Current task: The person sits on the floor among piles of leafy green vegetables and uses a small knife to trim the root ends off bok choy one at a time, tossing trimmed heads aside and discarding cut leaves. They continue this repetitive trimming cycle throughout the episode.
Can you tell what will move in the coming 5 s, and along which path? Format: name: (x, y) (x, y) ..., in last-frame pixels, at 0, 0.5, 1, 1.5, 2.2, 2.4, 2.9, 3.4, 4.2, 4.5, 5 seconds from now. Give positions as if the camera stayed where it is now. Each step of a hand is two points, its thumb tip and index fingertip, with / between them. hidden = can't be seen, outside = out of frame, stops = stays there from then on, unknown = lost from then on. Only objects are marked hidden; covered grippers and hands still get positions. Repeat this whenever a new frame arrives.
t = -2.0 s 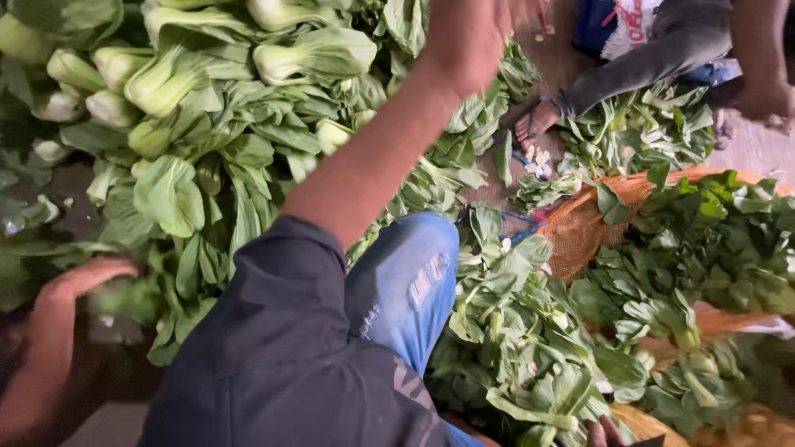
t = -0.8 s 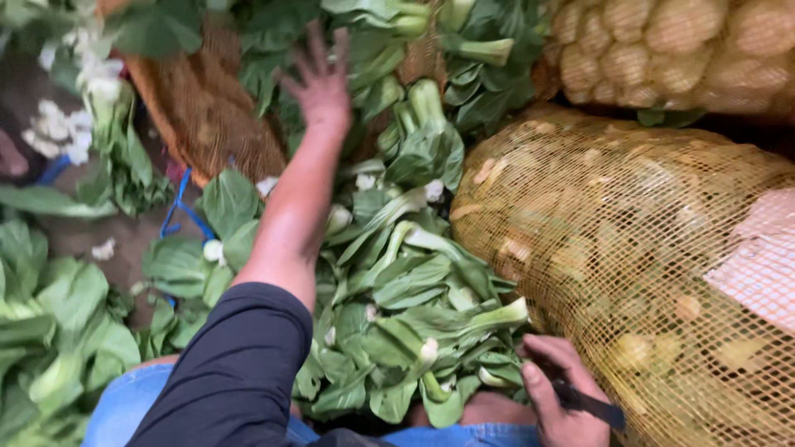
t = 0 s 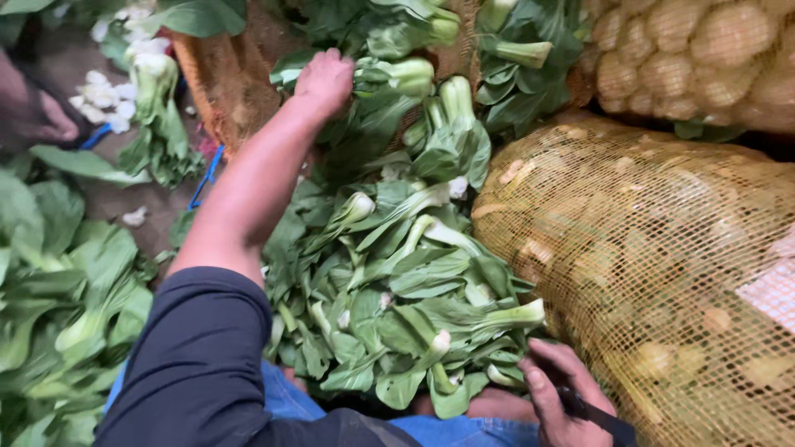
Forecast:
small black-handled knife: (591, 413) outside outside (536, 399) (563, 435) (546, 423) (516, 257) (492, 122) (384, 393) (491, 440) (491, 412)
plump bok choy with broad leaves: (379, 78) (355, 209) (344, 288) (269, 351) stops
leafy bok choy head: (416, 31) (416, 31) (416, 31) (416, 31) (368, 131) (345, 212) (276, 250) stops
large bok choy with long pale stalks: (452, 130) (452, 130) (452, 130) (452, 130) (452, 130) (452, 130) (445, 128) (467, 138) (342, 319) stops
loose dark green bok choy leaves: hidden hidden hidden hidden hidden (321, 101) (321, 101) (321, 101) (321, 101) (357, 116) (367, 157)
left hand: (343, 80)/(347, 68) (287, 227)/(299, 205) (320, 314)/(309, 279) (396, 145)/(381, 60) (377, 129)/(381, 87) (331, 235)/(345, 196) (308, 339)/(316, 294) (331, 262)/(328, 236) (422, 138)/(421, 116) (362, 101)/(366, 81) (346, 183)/(332, 152)
right hand: (530, 372)/(536, 346) outside/(514, 426) outside (501, 381)/(505, 354) (520, 402)/(526, 371) (505, 393)/(511, 362) (441, 129)/(484, 105) (481, 163)/(494, 121) (410, 391)/(395, 333) (486, 417)/(503, 369) (494, 404)/(493, 353)

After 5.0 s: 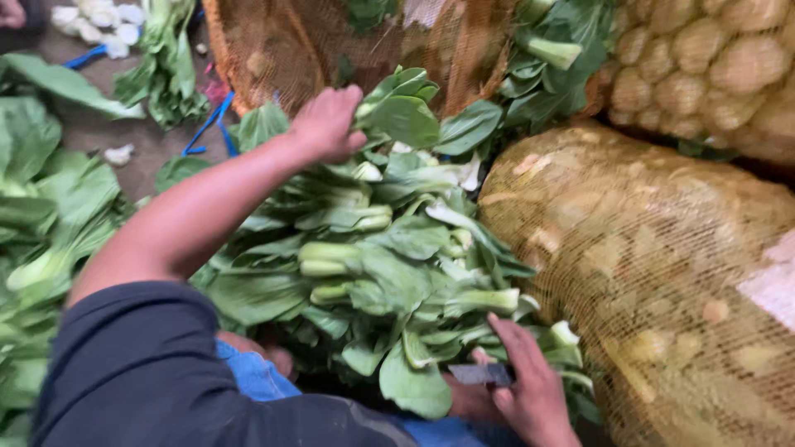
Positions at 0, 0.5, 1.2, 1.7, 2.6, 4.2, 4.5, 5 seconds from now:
small black-handled knife: (484, 374) (480, 388) outside outside (448, 432) (509, 323) (484, 343) (484, 372)
small bok choy head: (333, 296) (355, 303) outside outside outside hidden hidden hidden
small bok choy head: hidden hidden hidden hidden hidden hidden (345, 250) (330, 332)
left hand: (362, 140)/(353, 105) (353, 282)/(349, 257) outside/(366, 427) outside/(373, 443) outside (270, 254)/(253, 222) (334, 260)/(337, 243) (331, 353)/(327, 309)
right hand: (486, 368)/(493, 318) (489, 396)/(500, 362) outside outside/(420, 439) (434, 431)/(441, 417) (485, 317)/(499, 302) (467, 334)/(477, 320) (465, 361)/(475, 347)

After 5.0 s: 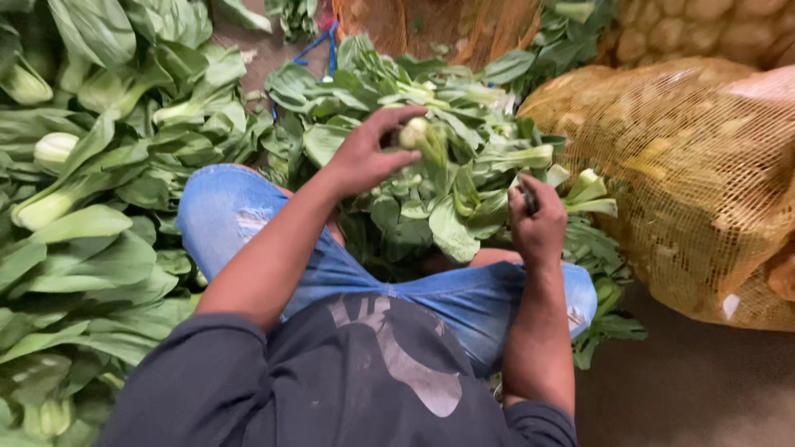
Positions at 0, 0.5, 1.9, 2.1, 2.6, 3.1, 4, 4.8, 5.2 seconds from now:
small black-handled knife: (528, 199) (476, 219) (532, 218) (552, 229) (542, 235) (542, 150) (536, 190) (545, 197) (484, 218)
large bok choy with long pale stalks: (409, 121) (409, 121) (409, 121) (409, 121) (409, 121) (409, 121) (412, 106) (451, 65) (443, 175)
small bok choy head: (419, 137) (443, 199) (487, 206) (512, 214) (507, 224) (483, 180) hidden hidden hidden
left hand: (415, 159)/(421, 113) (435, 211)/(444, 190) (471, 213)/(467, 197) (495, 224)/(511, 200) (489, 229)/(498, 201) (476, 197)/(474, 181) (402, 130)/(406, 85) (462, 106)/(443, 34) (450, 208)/(451, 155)
right hand: (513, 190)/(522, 176) (482, 230)/(486, 204) (480, 219)/(483, 206) (508, 230)/(520, 204) (510, 241)/(516, 210) (510, 164)/(511, 136) (516, 185)/(524, 179) (533, 185)/(541, 175) (500, 226)/(501, 199)

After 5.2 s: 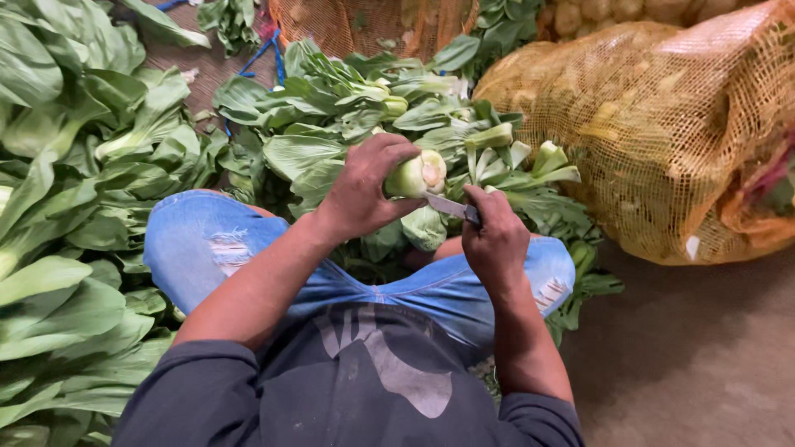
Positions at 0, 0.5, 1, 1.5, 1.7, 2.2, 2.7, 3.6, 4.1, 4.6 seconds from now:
small black-handled knife: (455, 209) (439, 218) (459, 227) (493, 225) (482, 206) (470, 132) (451, 141) (496, 194) (474, 184) (485, 177)
plump bok choy with broad leaves: (304, 155) (304, 155) (304, 155) (304, 155) (304, 155) hidden hidden (325, 152) (360, 126) (444, 183)
large bok choy with long pale stalks: (410, 174) (419, 198) (424, 210) (423, 199) (381, 144) outside hidden hidden hidden hidden
left hand: (421, 205)/(414, 153) (422, 224)/(415, 181) (420, 236)/(421, 197) (430, 226)/(414, 177) (392, 138)/(373, 108) outside unknown
right hand: (471, 214)/(468, 188) (453, 226)/(451, 201) (465, 232)/(459, 212) (475, 226)/(472, 215) (460, 207)/(463, 193) (441, 150)/(439, 141) (431, 151)/(432, 145) (484, 189)/(485, 181) (468, 186)/(471, 177) (447, 189)/(464, 159)

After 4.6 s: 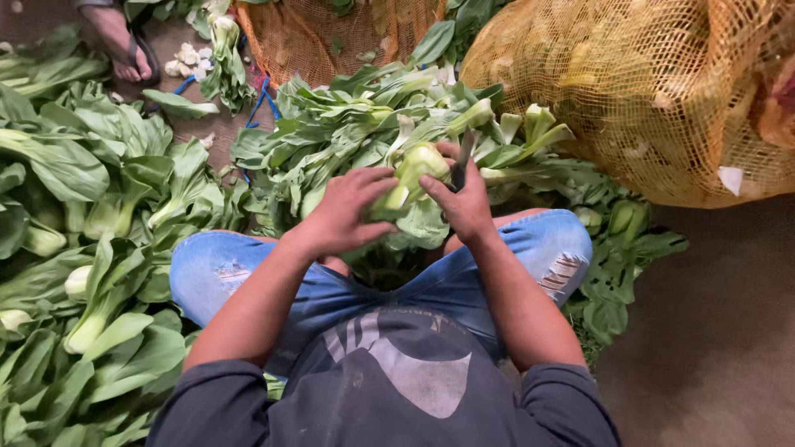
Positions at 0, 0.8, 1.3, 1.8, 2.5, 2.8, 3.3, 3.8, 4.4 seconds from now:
small black-handled knife: (462, 159) (495, 170) (426, 214) (427, 225) (438, 199) (455, 210) (502, 209) (478, 195) (465, 200)
plump bok choy with broad leaves: (404, 178) (396, 199) (392, 202) (396, 217) (400, 206) (411, 201) (484, 81) (431, 175) (408, 196)
left hand: (385, 223)/(391, 177) (400, 227)/(404, 182) (403, 236)/(399, 184) (400, 248)/(402, 201) (397, 205)/(398, 161) (404, 216)/(407, 165) (490, 116)/(479, 48) (439, 207)/(441, 163) (408, 225)/(413, 176)
right hand: (424, 181)/(439, 146) (472, 159)/(461, 162) (443, 220)/(432, 191) (448, 220)/(431, 201) (404, 222)/(408, 191) (422, 225)/(425, 194) (462, 215)/(470, 188) (446, 205)/(449, 179) (442, 216)/(440, 175)

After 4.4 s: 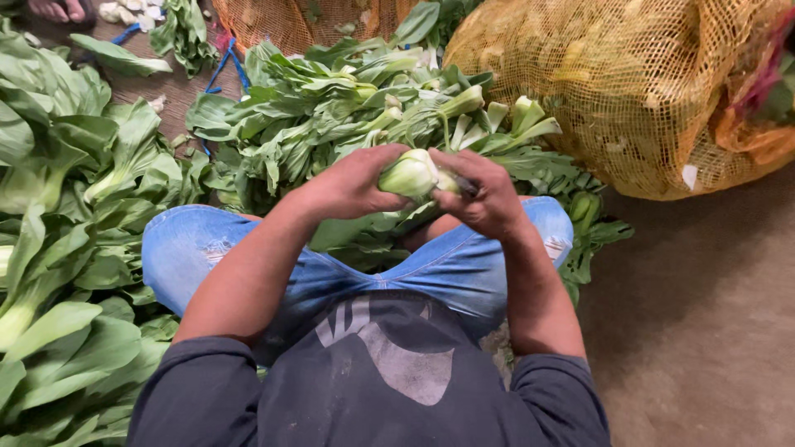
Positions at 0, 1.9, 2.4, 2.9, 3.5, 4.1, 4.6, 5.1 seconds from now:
small black-handled knife: (462, 184) (436, 96) (389, 192) (335, 96) (386, 17) (427, 159) (392, 166) (410, 174)
bok choy with knobbly base: hidden hidden hidden hidden hidden (343, 107) (359, 144) (367, 162)
dark-leaved bok choy head: hidden hidden hidden (341, 79) (363, 32) (319, 76) stops
right hand: (438, 198)/(439, 157) (395, 99)/(405, 95) (403, 199)/(394, 189) (353, 110)/(342, 77) (363, 38)/(362, 24) (416, 159)/(401, 162) (399, 170)/(391, 148) (406, 171)/(401, 161)

